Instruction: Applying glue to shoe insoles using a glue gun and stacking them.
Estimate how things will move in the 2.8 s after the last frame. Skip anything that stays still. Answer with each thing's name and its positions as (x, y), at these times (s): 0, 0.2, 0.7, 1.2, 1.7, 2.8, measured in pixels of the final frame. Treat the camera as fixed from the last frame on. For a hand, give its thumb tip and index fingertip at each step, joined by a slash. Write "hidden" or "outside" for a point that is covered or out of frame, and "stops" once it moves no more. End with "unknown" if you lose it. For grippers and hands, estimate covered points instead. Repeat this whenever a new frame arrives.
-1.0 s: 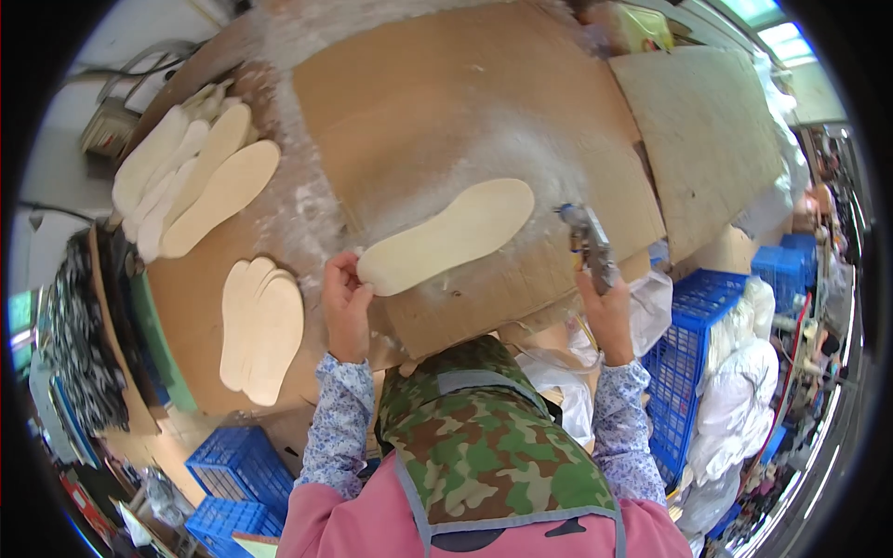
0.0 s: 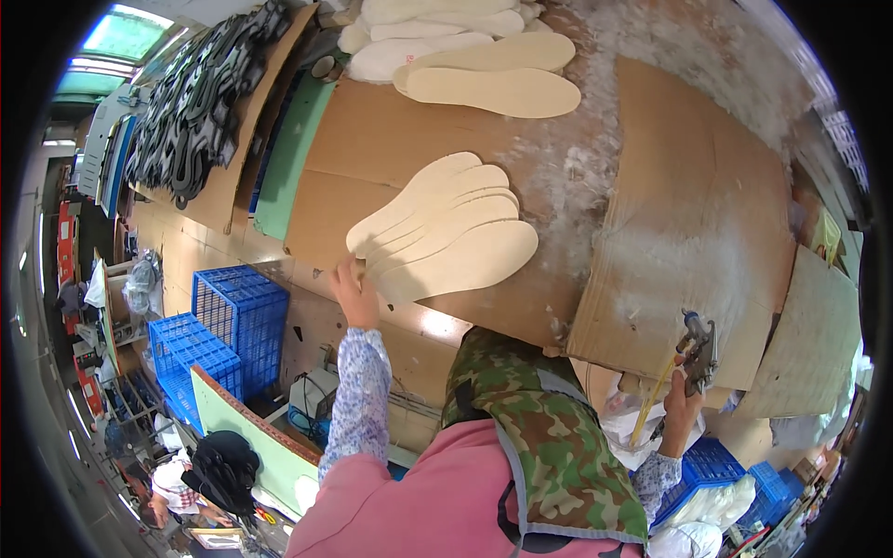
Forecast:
metal glue spray gun: (699, 353) (694, 353) (681, 353) (677, 342) (679, 366) (688, 381)
beige insole: (460, 264) (460, 264) (454, 265) (409, 227) stops
fanned stack of beige insoles: (428, 213) (425, 213) (420, 214) (352, 206) stops
beige insole: (494, 91) (494, 91) (494, 91) (494, 91) (494, 91) (645, 288)
left hand: (360, 276)/(348, 256) (342, 242)/(338, 224) (348, 242)/(354, 222) (307, 255)/(302, 235) (405, 96)/(399, 76) (593, 282)/(591, 262)
right hand: (675, 375)/(678, 362) (672, 376)/(676, 362) (659, 377)/(664, 364) (655, 367)/(661, 351) (657, 389)/(665, 374) (671, 406)/(685, 390)

